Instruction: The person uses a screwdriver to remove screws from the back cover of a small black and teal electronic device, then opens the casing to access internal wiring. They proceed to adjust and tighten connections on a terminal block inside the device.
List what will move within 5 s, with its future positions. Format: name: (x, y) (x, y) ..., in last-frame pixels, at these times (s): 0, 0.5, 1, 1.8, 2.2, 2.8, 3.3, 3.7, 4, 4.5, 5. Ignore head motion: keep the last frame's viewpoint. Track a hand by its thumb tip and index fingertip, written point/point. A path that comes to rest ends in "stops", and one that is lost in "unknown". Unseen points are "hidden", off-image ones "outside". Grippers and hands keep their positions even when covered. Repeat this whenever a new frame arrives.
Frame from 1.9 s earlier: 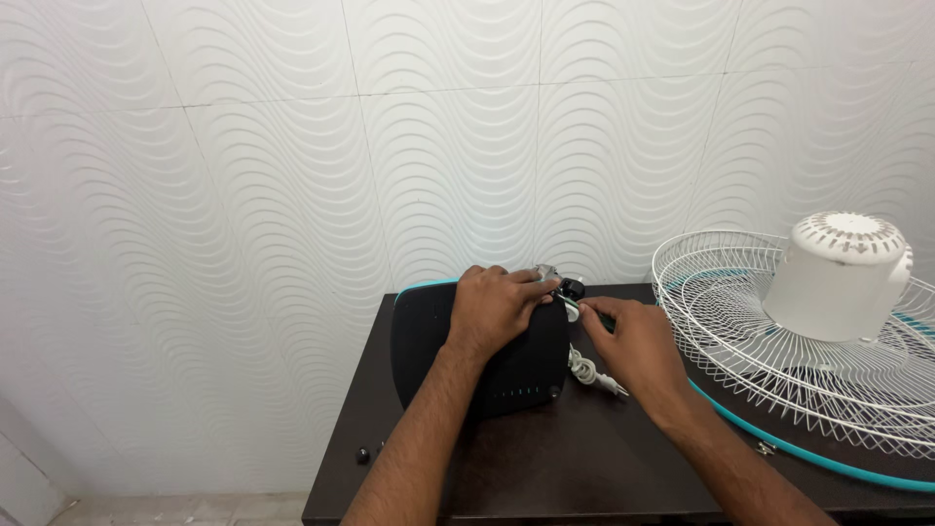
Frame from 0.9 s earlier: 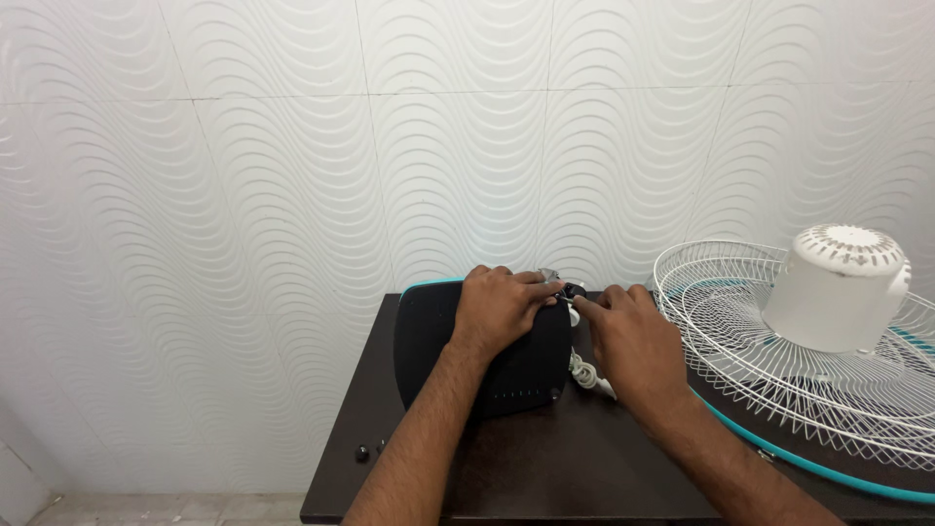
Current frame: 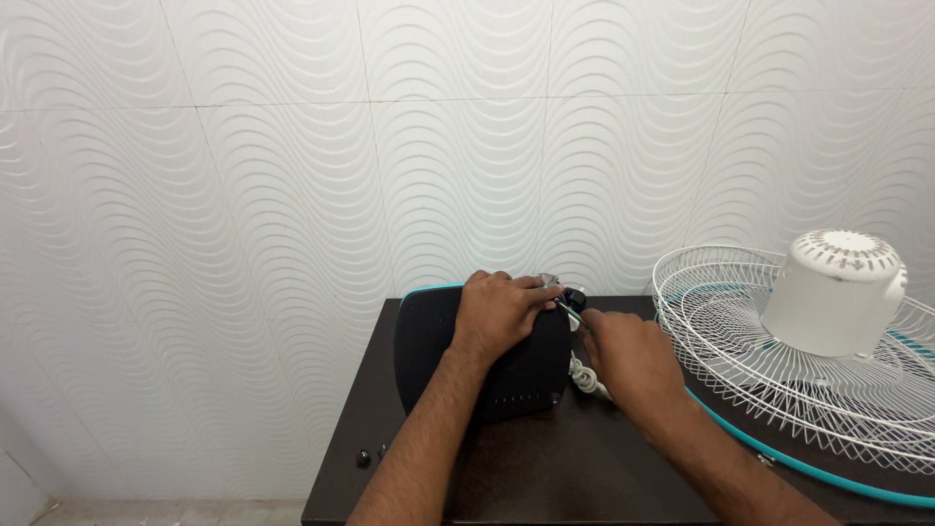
right hand: (581, 330)/(589, 323) (590, 321)/(587, 307) (586, 325)/(593, 303) (583, 325)/(591, 307) (588, 334)/(574, 314) (581, 329)/(583, 317) (586, 329)/(592, 312) (586, 326)/(591, 318) (578, 328)/(587, 312) stops

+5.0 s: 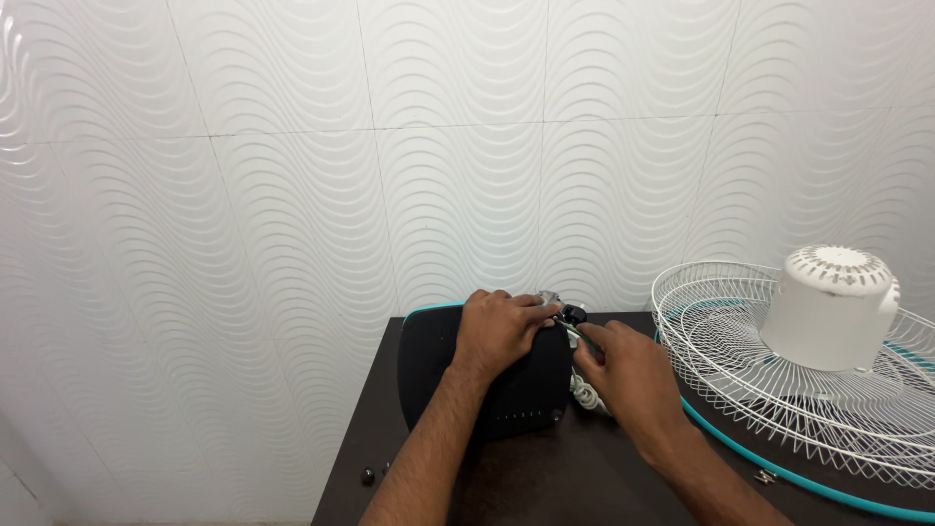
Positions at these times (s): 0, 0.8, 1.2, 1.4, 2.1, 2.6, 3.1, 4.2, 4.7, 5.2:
green-handled screwdriver: (583, 338) (572, 332) (589, 333) (601, 334) (568, 347) (565, 346) (571, 339) stops
black rubber foot with screw: (557, 319) (555, 320) (556, 319) (553, 318) (551, 324) (556, 327) (426, 425) (394, 495) (396, 495) (375, 482)
left hand: (550, 320)/(558, 306) (549, 321)/(553, 307) (550, 325)/(555, 308) (549, 323)/(557, 304) (546, 328)/(545, 310) (553, 336)/(548, 319) (434, 435)/(426, 409) (404, 512)/(396, 486) (401, 515)/(394, 482) (380, 495)/(379, 468)
right hand: (574, 345)/(582, 327) (577, 334)/(588, 346) (587, 341)/(596, 332) (591, 337)/(601, 340) (529, 361)/(553, 347) (531, 359)/(551, 337) (532, 355)/(561, 345) (527, 351)/(552, 339) stops

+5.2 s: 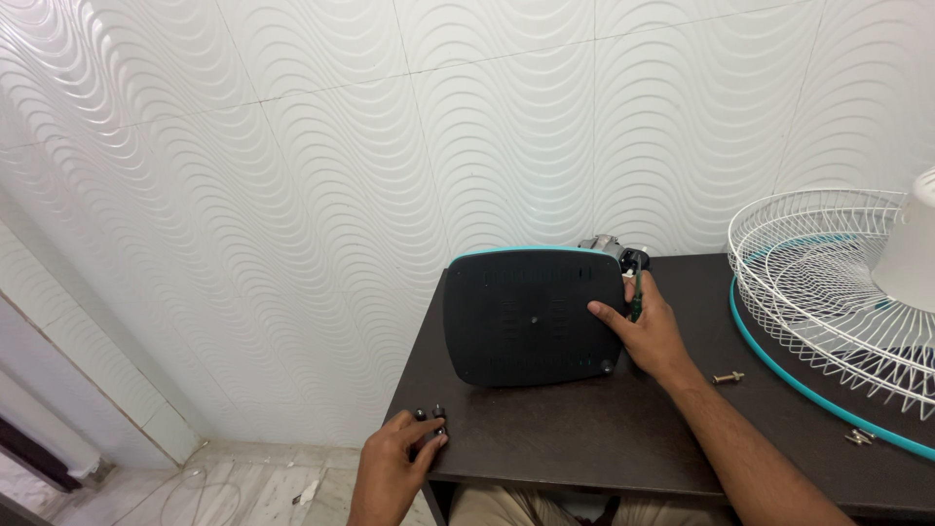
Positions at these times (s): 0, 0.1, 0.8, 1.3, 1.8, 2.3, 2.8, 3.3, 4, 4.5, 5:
green-handled screwdriver: (637, 289) (638, 289) (638, 290) (638, 295) (646, 288) (686, 334) (694, 385) (664, 381) (656, 377) stops
black and teal fan base: (533, 319) (534, 318) (536, 319) (535, 321) (547, 316) stops
left hand: (443, 442)/(442, 417) (441, 437)/(438, 412) (440, 417)/(429, 398) (595, 321)/(588, 284) (617, 368)/(604, 344) (611, 356)/(614, 334) (616, 255)/(564, 253) (623, 256)/(555, 266) stops
right hand: (591, 307)/(613, 289) (592, 306)/(614, 289) (593, 305)/(620, 285) (600, 307)/(628, 298) (615, 292)/(636, 279) (689, 346)/(684, 347) (677, 383)/(672, 375) (668, 380)/(658, 375) (662, 378)/(655, 375) (646, 393)/(647, 370) (655, 375)/(661, 389)

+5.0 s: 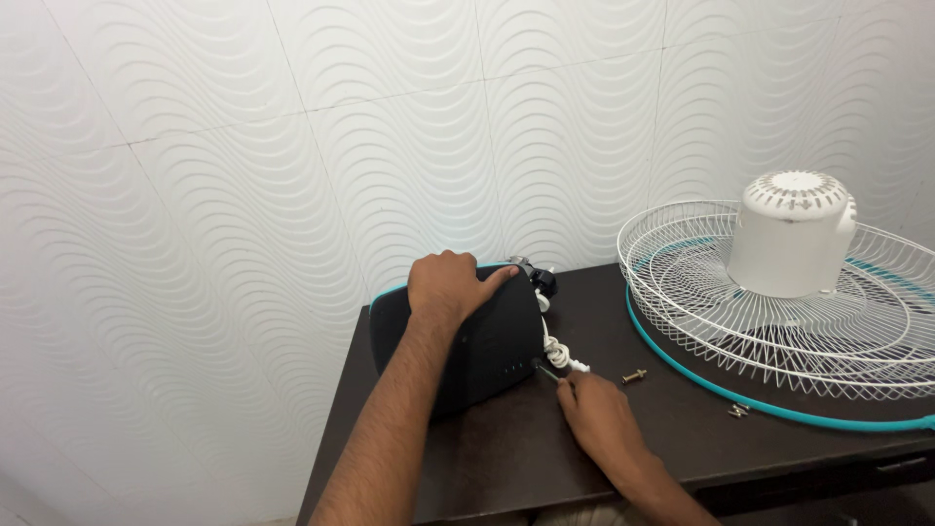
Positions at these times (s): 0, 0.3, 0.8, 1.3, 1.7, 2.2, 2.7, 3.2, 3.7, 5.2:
right hand: (558, 378)/(566, 390) (555, 381)/(560, 387) (557, 392)/(570, 386) (562, 395)/(565, 400) (560, 386)/(563, 379) (564, 385)/(563, 377) (565, 387)/(564, 383) (564, 389)/(563, 377) (561, 386)/(564, 373) (573, 404)/(552, 366)

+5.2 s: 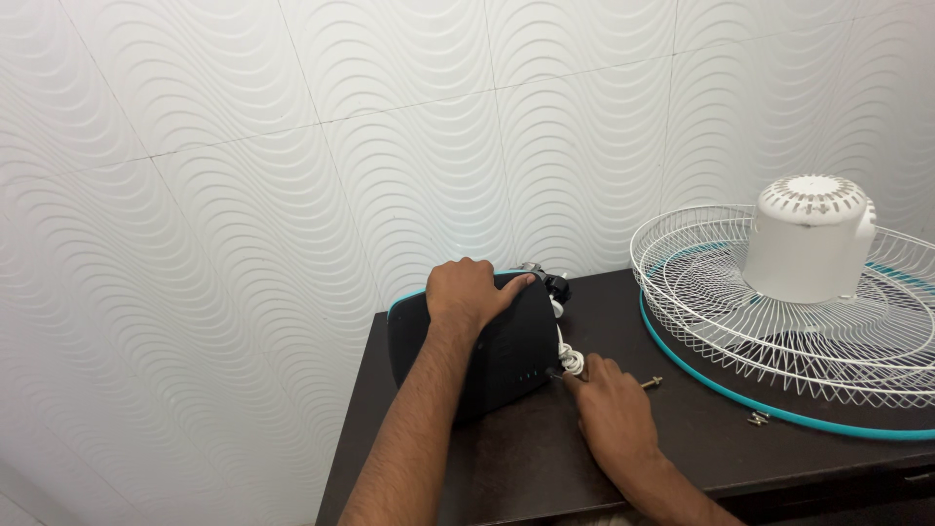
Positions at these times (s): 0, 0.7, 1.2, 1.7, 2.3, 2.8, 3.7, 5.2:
green-handled screwdriver: (562, 378) (575, 387) (572, 383) (566, 384) (572, 385) (569, 381) (565, 376) (578, 368)
right hand: (588, 406)/(566, 368) (579, 398)/(585, 395) (579, 387)/(592, 394) (576, 403)/(578, 386) (574, 396)/(574, 392) (578, 413)/(565, 391) (586, 404)/(577, 373) (554, 386)/(570, 368)

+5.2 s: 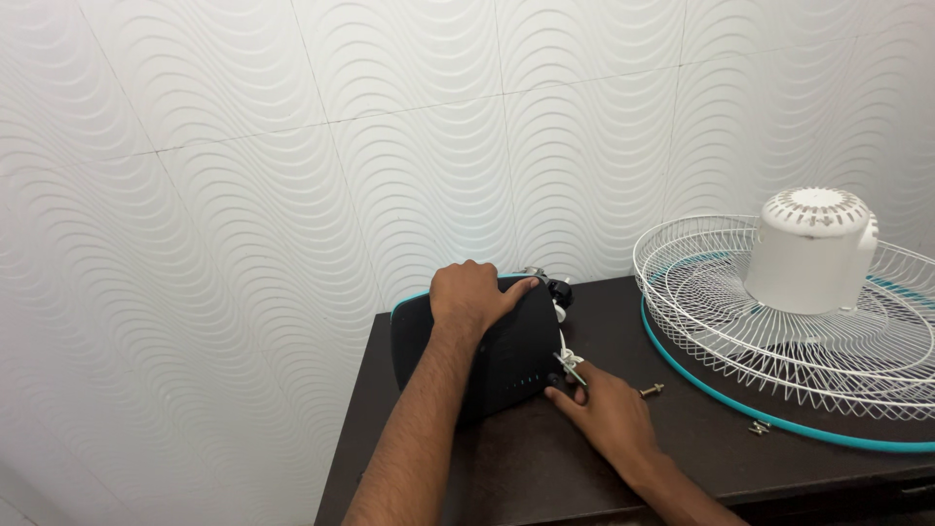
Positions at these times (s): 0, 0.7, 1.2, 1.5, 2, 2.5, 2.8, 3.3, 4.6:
green-handled screwdriver: (579, 377) (552, 378) (576, 385) (579, 386) (577, 387) (571, 390) stops
black rubber foot with screw: (554, 380) (552, 381) (562, 389) (558, 390) (558, 390) (548, 397) (546, 402) hidden (346, 464)
left hand: (540, 287)/(483, 306) (540, 287)/(482, 308) (539, 287)/(483, 305) (536, 287)/(481, 306) (519, 283)/(496, 272) (556, 412)/(541, 390) (546, 412)/(548, 396) (540, 408)/(544, 399) (367, 453)/(364, 450)
right hand: (555, 395)/(570, 377) (560, 390)/(551, 376) (563, 393)/(569, 380) (559, 395)/(563, 388) (559, 394)/(565, 388) (550, 399)/(552, 397) (547, 402)/(545, 401) (550, 399)/(541, 409) (549, 400)/(546, 411)

